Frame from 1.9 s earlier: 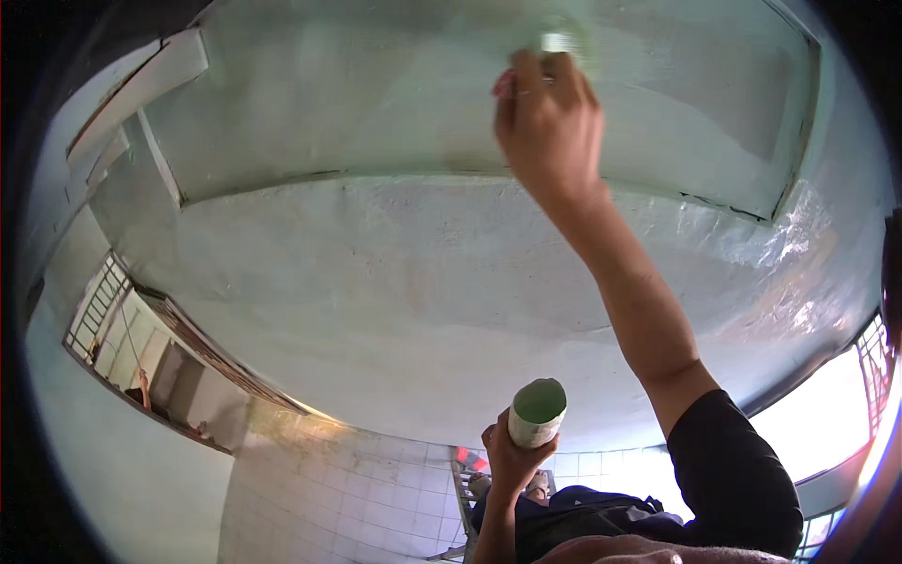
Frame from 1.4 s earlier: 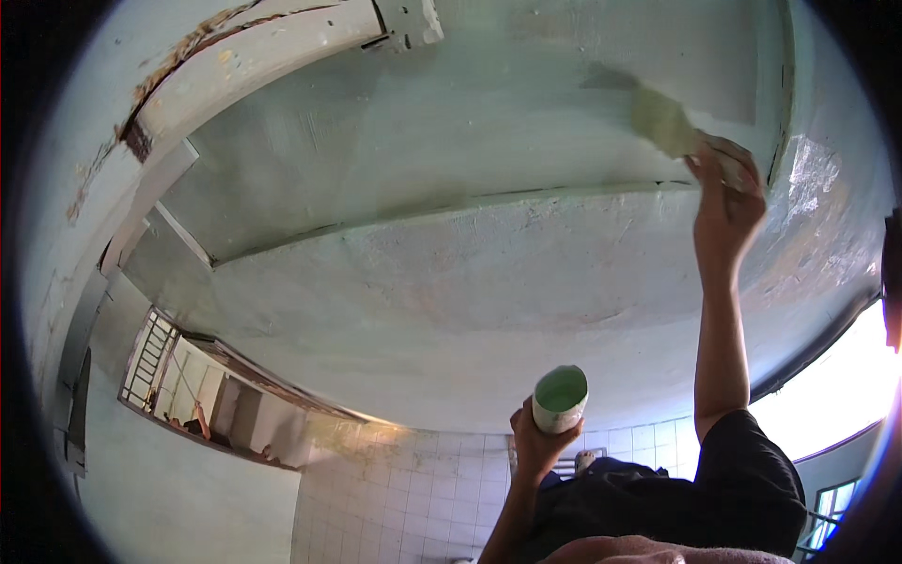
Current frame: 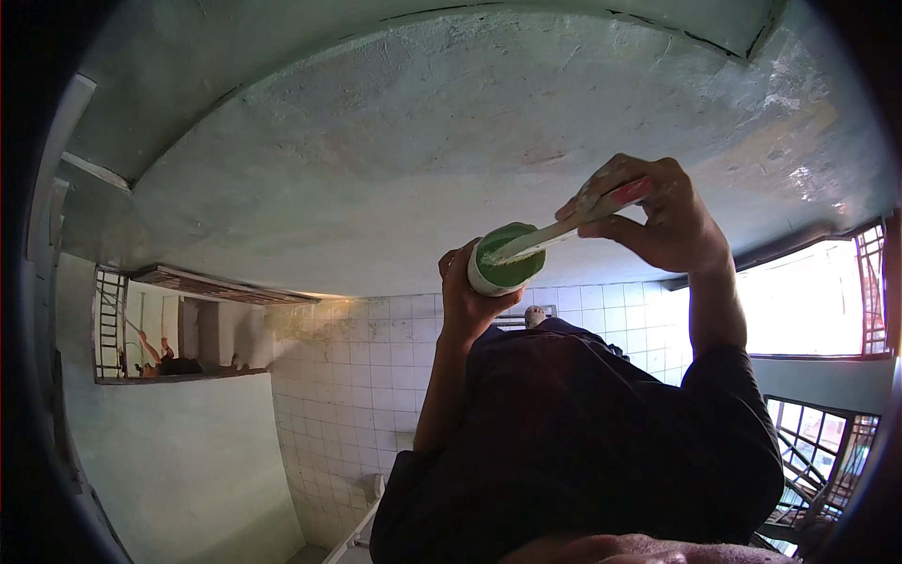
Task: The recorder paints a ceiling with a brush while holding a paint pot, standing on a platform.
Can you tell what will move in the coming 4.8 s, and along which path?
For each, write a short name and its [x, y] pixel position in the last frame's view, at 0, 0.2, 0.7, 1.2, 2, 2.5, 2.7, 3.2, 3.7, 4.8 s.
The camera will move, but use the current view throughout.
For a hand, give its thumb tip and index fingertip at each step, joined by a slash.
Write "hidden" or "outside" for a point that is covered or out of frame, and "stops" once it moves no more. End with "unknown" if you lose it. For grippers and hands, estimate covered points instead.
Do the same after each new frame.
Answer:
white cup of green paint: [505, 261] [503, 263] [491, 279] [492, 273] [487, 275] [492, 263] [497, 256] [515, 238] [518, 239] [541, 237]
paint-covered flat brush: [567, 226] [529, 247] [489, 265] [495, 252] [493, 256] [497, 239] [509, 227] [538, 219] [551, 224] [595, 193]
left hand: [520, 286]/[493, 244] [521, 294]/[491, 245] [513, 305]/[475, 261] [513, 300]/[475, 254] [521, 296]/[481, 247] [520, 287]/[482, 242] [521, 283]/[485, 237] [538, 272]/[504, 226] [536, 271]/[506, 221] [554, 271]/[528, 218]
right hand: [588, 226]/[585, 200] [551, 250]/[544, 234] [502, 263]/[497, 255] [514, 252]/[509, 238] [503, 260]/[504, 249] [516, 241]/[517, 233] [534, 234]/[526, 214] [566, 247]/[564, 235] [563, 255]/[574, 235] [618, 191]/[641, 165]

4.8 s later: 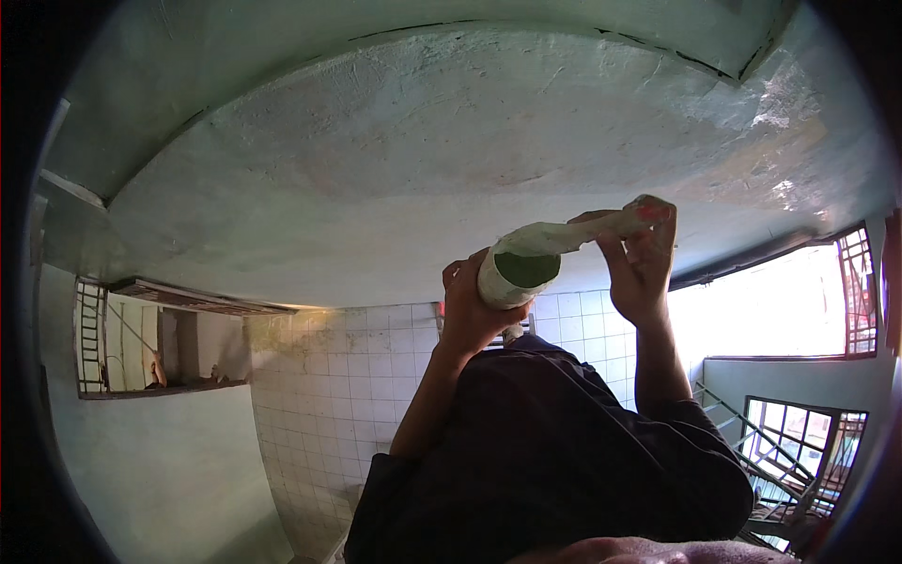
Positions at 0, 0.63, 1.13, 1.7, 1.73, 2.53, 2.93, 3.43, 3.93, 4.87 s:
white cup of green paint: [517, 271] [528, 261] [529, 242] [503, 243] stops
paint-covered flat brush: [574, 235] [574, 217] [668, 121] outside outside [794, 72] outside outside hidden outside
left hand: [530, 305]/[503, 251] [540, 297]/[514, 240] [539, 278]/[515, 238] [527, 283]/[497, 237] [526, 282]/[495, 238] [521, 281]/[494, 241] [527, 276]/[498, 234] [535, 277]/[504, 240] [524, 279]/[494, 242] [531, 280]/[502, 244]
right hand: [598, 233]/[625, 206] [613, 204]/[598, 197] [696, 144]/[694, 131] outside outside [794, 65]/[796, 65] outside outside unknown

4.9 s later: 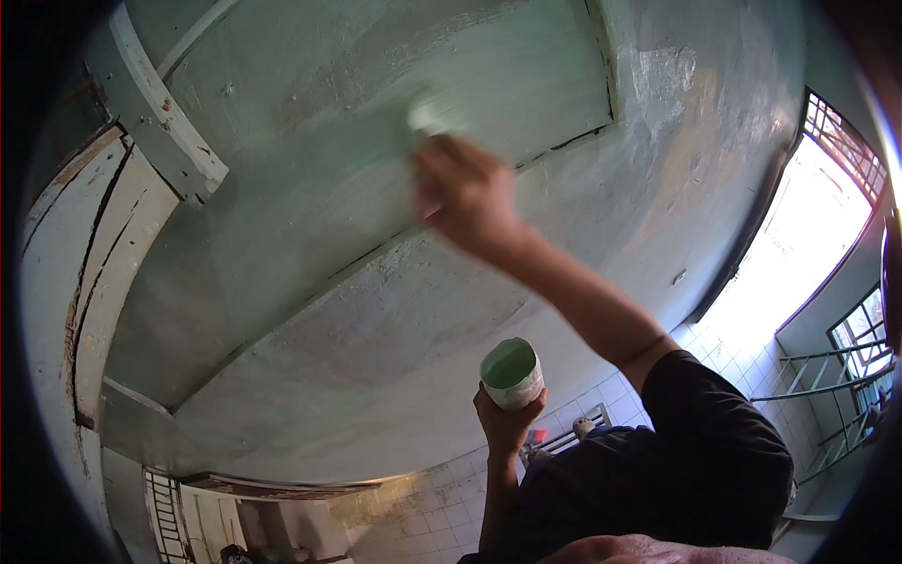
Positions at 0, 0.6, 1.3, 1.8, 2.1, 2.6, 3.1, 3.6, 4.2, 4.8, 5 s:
paint-covered flat brush: [433, 130] [573, 13] outside [272, 149] [289, 129] [322, 95] [282, 192] hidden hidden hidden [397, 6]
right hand: [433, 174]/[420, 154] [555, 23]/[550, 21] outside/[532, 3] [289, 144]/[280, 150] outside [329, 79]/[334, 83] [304, 179]/[300, 178] outside outside outside [406, 12]/[407, 14]

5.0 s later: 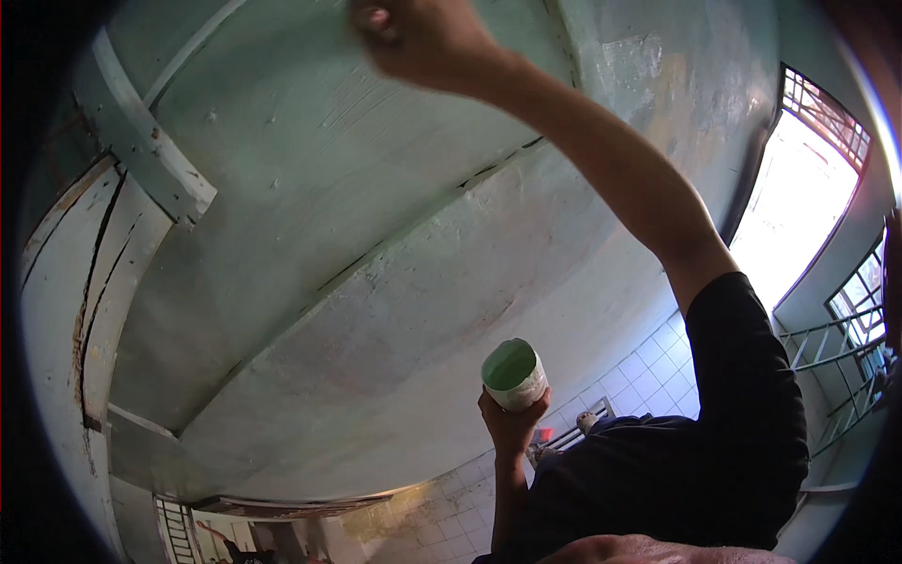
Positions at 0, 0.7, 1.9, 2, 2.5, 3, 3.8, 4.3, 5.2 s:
white cup of green paint: [514, 375] [515, 369] [522, 370] [524, 365] [518, 374] [528, 369] [507, 387] [497, 394] [500, 396]
paint-covered flat brush: [371, 20] [389, 41] outside [403, 62] outside outside [483, 136] [368, 253] [507, 268]
left hand: [550, 390]/[512, 371] [550, 385]/[515, 369] [556, 386]/[521, 366] [557, 384]/[524, 363] [552, 391]/[519, 373] [561, 388]/[531, 370] [538, 401]/[501, 386] [531, 402]/[496, 392] [531, 404]/[496, 394]
right hand: [379, 25]/[380, 27] [406, 32]/[408, 26] [452, 11]/[438, 8] [430, 68]/[420, 63] outside outside [488, 172]/[477, 163] [375, 262]/[368, 261] [507, 276]/[510, 269]

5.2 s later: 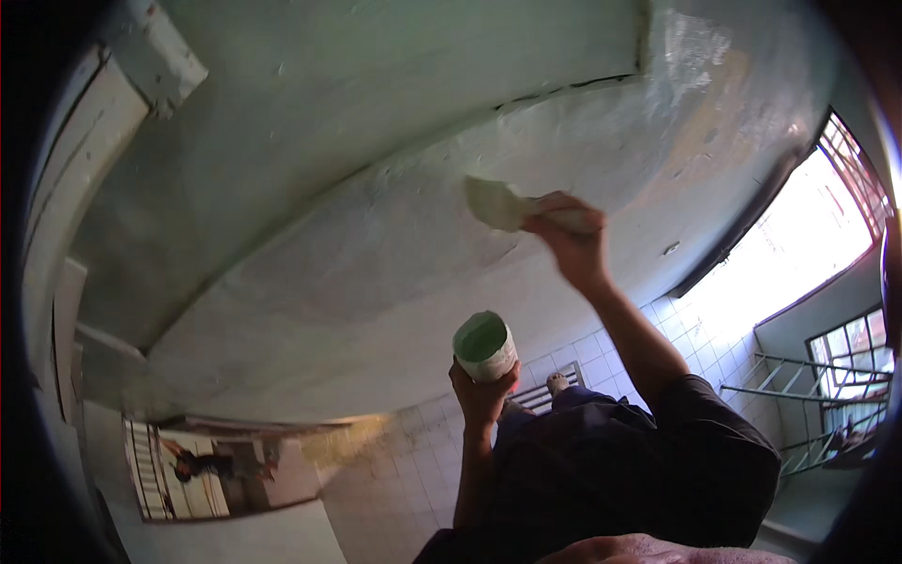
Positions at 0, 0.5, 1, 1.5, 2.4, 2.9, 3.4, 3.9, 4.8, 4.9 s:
white cup of green paint: [485, 347] [498, 357] [497, 369] [492, 372] [497, 374] [499, 373] [502, 363] [507, 361] [497, 357] [496, 357]
paint-covered flat brush: [524, 210] [542, 303] [498, 369] [485, 366] [497, 360] [498, 365] [504, 356] [510, 356] stops
left hand: [516, 362]/[481, 344] [519, 372]/[486, 343] [525, 388]/[491, 352] [519, 389]/[480, 358] [525, 387]/[483, 357] [527, 387]/[487, 357] [527, 380]/[485, 354] [531, 381]/[489, 352] [520, 374]/[481, 347] [519, 374]/[479, 347]
right hand: [523, 218]/[527, 212] [551, 305]/[552, 279] [508, 366]/[501, 362] [495, 366]/[492, 359] [502, 362]/[498, 358] [507, 364]/[503, 361] [517, 364]/[522, 360] [521, 371]/[523, 359] [533, 382]/[542, 377] [536, 386]/[544, 378]

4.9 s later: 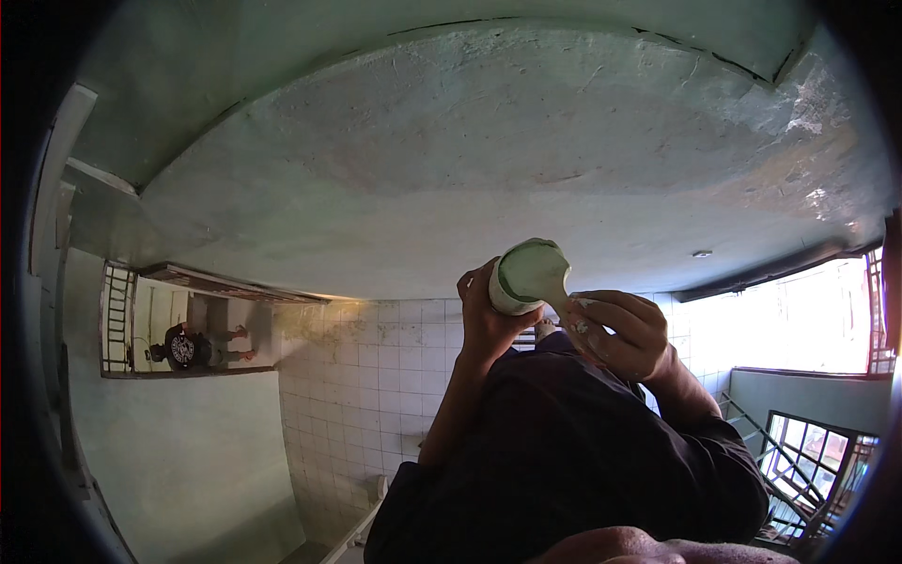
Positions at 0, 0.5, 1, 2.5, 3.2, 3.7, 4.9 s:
white cup of green paint: [523, 279] [519, 273] [520, 277] [523, 275] [508, 269] [440, 278] [401, 301]
paint-covered flat brush: [555, 292] [594, 260] [578, 242] [577, 267] [563, 224] [486, 216] [376, 188]
left hand: [539, 306]/[510, 263] [537, 300]/[507, 260] [538, 301]/[508, 258] [541, 306]/[513, 257] [527, 303]/[492, 260] [475, 300]/[432, 276] [442, 311]/[399, 300]
right hand: [571, 328]/[587, 324] [620, 274]/[644, 258] [626, 241]/[616, 233] [599, 287]/[626, 273] [616, 237]/[595, 225] [542, 228]/[513, 227] [401, 201]/[386, 213]

